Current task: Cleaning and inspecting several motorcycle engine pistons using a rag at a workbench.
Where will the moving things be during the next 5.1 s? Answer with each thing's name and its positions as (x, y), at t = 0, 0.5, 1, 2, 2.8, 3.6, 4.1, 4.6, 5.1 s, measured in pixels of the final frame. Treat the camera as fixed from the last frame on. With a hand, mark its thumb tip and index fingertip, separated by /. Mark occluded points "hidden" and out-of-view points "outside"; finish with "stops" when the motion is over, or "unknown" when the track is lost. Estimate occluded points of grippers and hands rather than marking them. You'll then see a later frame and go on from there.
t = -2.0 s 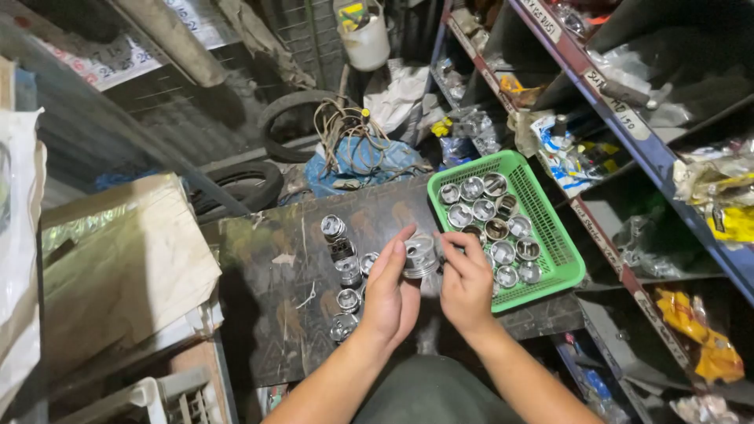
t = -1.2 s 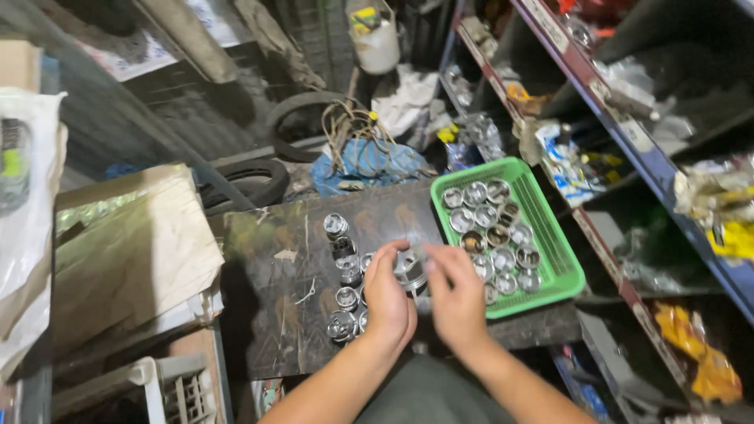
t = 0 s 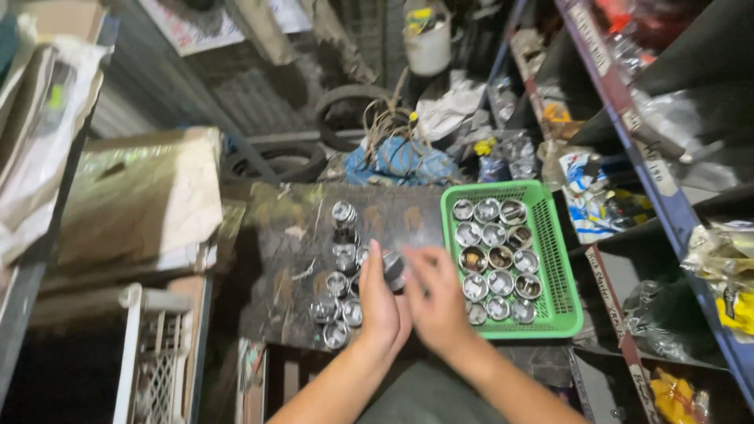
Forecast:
silver metal piston: (392, 270) (367, 253) (375, 249) (390, 281) (345, 267) (373, 262) (398, 271) (406, 276) (379, 268)
small grey rag: hidden (375, 278) (373, 271) (398, 279) (357, 291) (372, 277) (406, 303) (384, 294) (361, 286)
left hand: (368, 251)/(387, 258) (359, 229)/(367, 228) (364, 223)/(378, 228) (367, 261)/(378, 262) (322, 239)/(343, 248) (358, 234)/(371, 249) (376, 255)/(388, 257) (394, 267)/(398, 260) (371, 243)/(382, 242)
right hand: (410, 281)/(402, 250) (381, 247)/(376, 232) (385, 251)/(384, 231) (405, 303)/(394, 279) (363, 265)/(355, 251) (382, 260)/(378, 242) (409, 287)/(398, 265) (419, 294)/(410, 273) (392, 267)/(384, 245)

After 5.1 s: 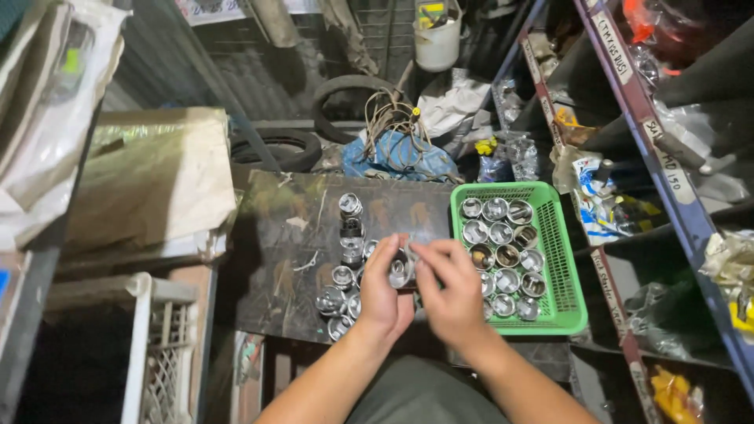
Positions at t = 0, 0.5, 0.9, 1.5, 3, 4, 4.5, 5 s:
silver metal piston: (402, 269) (371, 252) (380, 254) (401, 248) (382, 255) (386, 247) (413, 298) (421, 298)
small grey rag: (390, 286) (367, 278) (369, 285) (435, 269) (398, 262) (398, 273) (443, 306) (448, 305)
left hand: (393, 244)/(405, 243) (365, 231)/(373, 232) (376, 234)/(384, 239) (371, 218)/(391, 231) (379, 227)/(376, 218) (366, 230)/(375, 221) (401, 272)/(399, 261) (425, 284)/(420, 263)
right hand: (420, 267)/(412, 246) (380, 255)/(377, 232) (382, 273)/(383, 251) (440, 281)/(433, 263) (394, 240)/(386, 232) (390, 268)/(391, 256) (427, 288)/(424, 277) (436, 284)/(432, 275)

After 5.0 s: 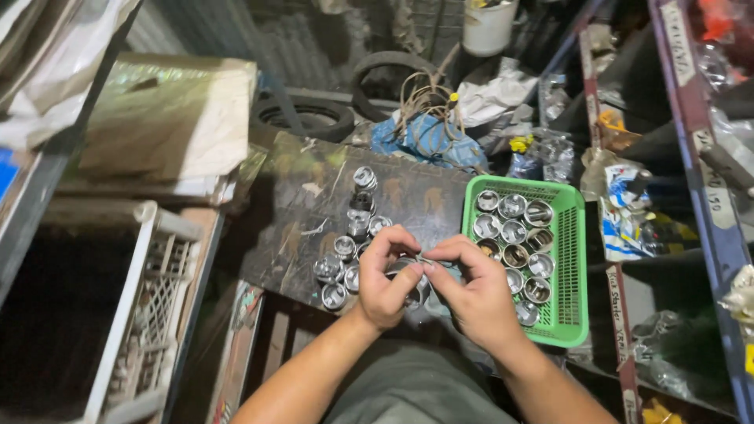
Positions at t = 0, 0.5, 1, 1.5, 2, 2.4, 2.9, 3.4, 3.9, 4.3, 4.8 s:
silver metal piston: (411, 284) (400, 229) (391, 221) (398, 217) (443, 256) (440, 260) (419, 254) (399, 233) (403, 229) (400, 239) (419, 248)
small grey rag: (437, 297) (399, 261) (382, 258) (390, 255) (456, 284) (460, 299) (425, 292) (385, 254) (365, 244) (385, 247) (423, 270)
left hand: (417, 271)/(416, 249) (379, 178)/(398, 210) (391, 189)/(401, 209) (390, 190)/(405, 180) (442, 232)/(448, 225) (453, 248)/(451, 228) (394, 212)/(426, 236) (391, 198)/(405, 215) (402, 193)/(407, 191) (408, 203)/(416, 188) (419, 212)/(421, 195)
right hand: (429, 273)/(427, 263) (406, 252)/(410, 241) (387, 251)/(394, 243) (401, 243)/(408, 226) (458, 249)/(455, 236) (466, 271)/(465, 261) (432, 265)/(433, 252) (393, 245)/(396, 227) (375, 240)/(379, 223) (401, 219)/(399, 209) (431, 234)/(427, 221)

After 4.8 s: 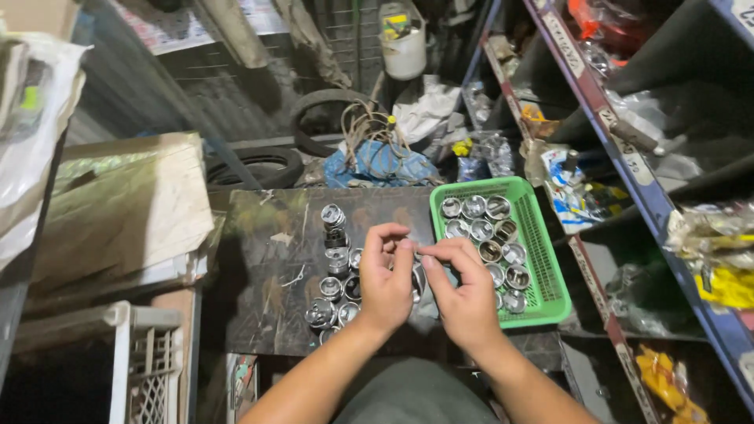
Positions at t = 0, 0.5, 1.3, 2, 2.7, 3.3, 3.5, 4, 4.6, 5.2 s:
silver metal piston: (418, 280) (422, 279) (385, 263) (384, 243) (406, 269) (413, 308) (411, 294) (370, 262) (339, 246) (401, 258)
small grey rag: (429, 302) (436, 314) (410, 295) (387, 278) (410, 306) (433, 334) (433, 351) (381, 296) (342, 271) (401, 295)
left hand: (410, 247)/(407, 232) (386, 238)/(411, 265) (374, 231)/(383, 248) (363, 213)/(388, 217) (386, 237)/(408, 248) (389, 277)/(406, 266) (380, 265)/(397, 255) (343, 238)/(367, 215) (333, 229)/(348, 189) (387, 242)/(381, 225)
right hand: (427, 266)/(420, 255) (429, 302)/(430, 287) (387, 256)/(386, 247) (373, 273)/(373, 263) (413, 283)/(407, 262) (420, 299)/(406, 283) (428, 316)/(418, 299) (388, 282)/(379, 259) (355, 254)/(344, 233) (410, 279)/(416, 253)

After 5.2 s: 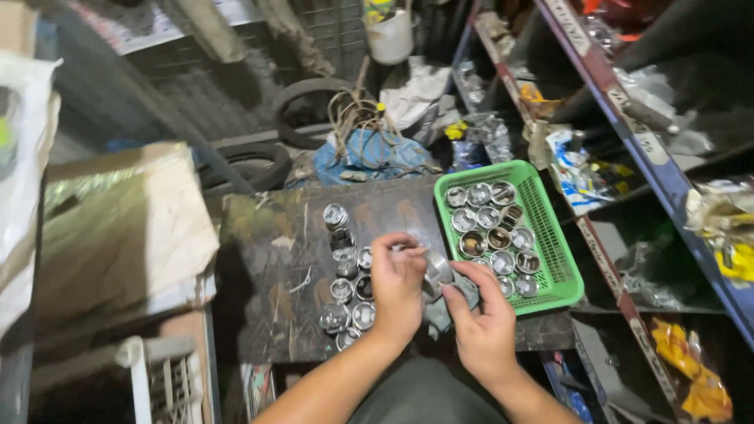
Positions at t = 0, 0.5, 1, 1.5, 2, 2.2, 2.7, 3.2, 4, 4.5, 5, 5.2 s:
silver metal piston: (435, 273) (445, 280) (434, 290) (402, 262) (404, 263) (410, 270) (418, 277) (427, 323) (396, 275) (414, 270) stops
small grey rag: (439, 312) (473, 319) (460, 300) (415, 289) (402, 284) (410, 296) (434, 313) (453, 344) (419, 302) (407, 307) (416, 288) (419, 307)
left hand: (421, 260)/(407, 239) (415, 270)/(440, 257) (413, 280)/(431, 268) (379, 250)/(400, 242) (385, 241)/(402, 247) (395, 249)/(409, 252) (399, 256)/(407, 250) (405, 313)/(400, 294) (375, 261)/(386, 253) (397, 250)/(413, 248) (390, 249)/(399, 250) (395, 254)/(394, 248)
right hand: (446, 294)/(451, 267) (480, 309)/(463, 284) (462, 321)/(451, 293) (420, 299)/(404, 269) (408, 292)/(410, 263) (418, 302)/(419, 275) (441, 314)/(437, 287) (464, 338)/(444, 317) (427, 309)/(407, 278) (402, 321)/(398, 283) (419, 304)/(405, 269) (435, 310)/(415, 282)

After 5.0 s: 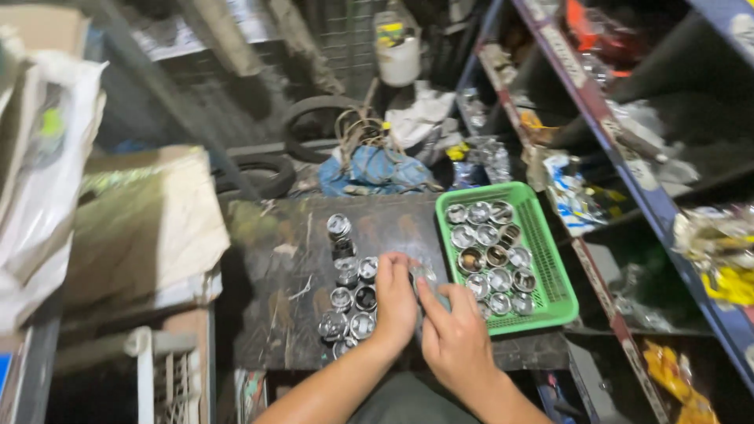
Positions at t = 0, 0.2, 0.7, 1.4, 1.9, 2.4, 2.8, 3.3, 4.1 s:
silver metal piston: (419, 280) (422, 281) (437, 334) (408, 291) (392, 263) (424, 318) (438, 294) (463, 299) (417, 284)
small grey rag: (428, 302) (430, 320) hidden hidden (389, 311) (437, 328) (450, 327) (503, 327) (432, 297)
left hand: (400, 262)/(409, 263) (406, 268)/(404, 261) (421, 317)/(433, 307) (394, 268)/(405, 268) (374, 242)/(389, 242) (435, 290)/(444, 278) (435, 259)/(434, 263) (445, 286)/(455, 274) (396, 260)/(404, 260)
right hand: (430, 317)/(417, 281) (445, 324)/(427, 295) (463, 328)/(436, 313) (433, 289)/(411, 266) (400, 325)/(387, 288) (454, 318)/(436, 290) (459, 324)/(453, 299) (515, 329)/(506, 306) (428, 320)/(422, 294)

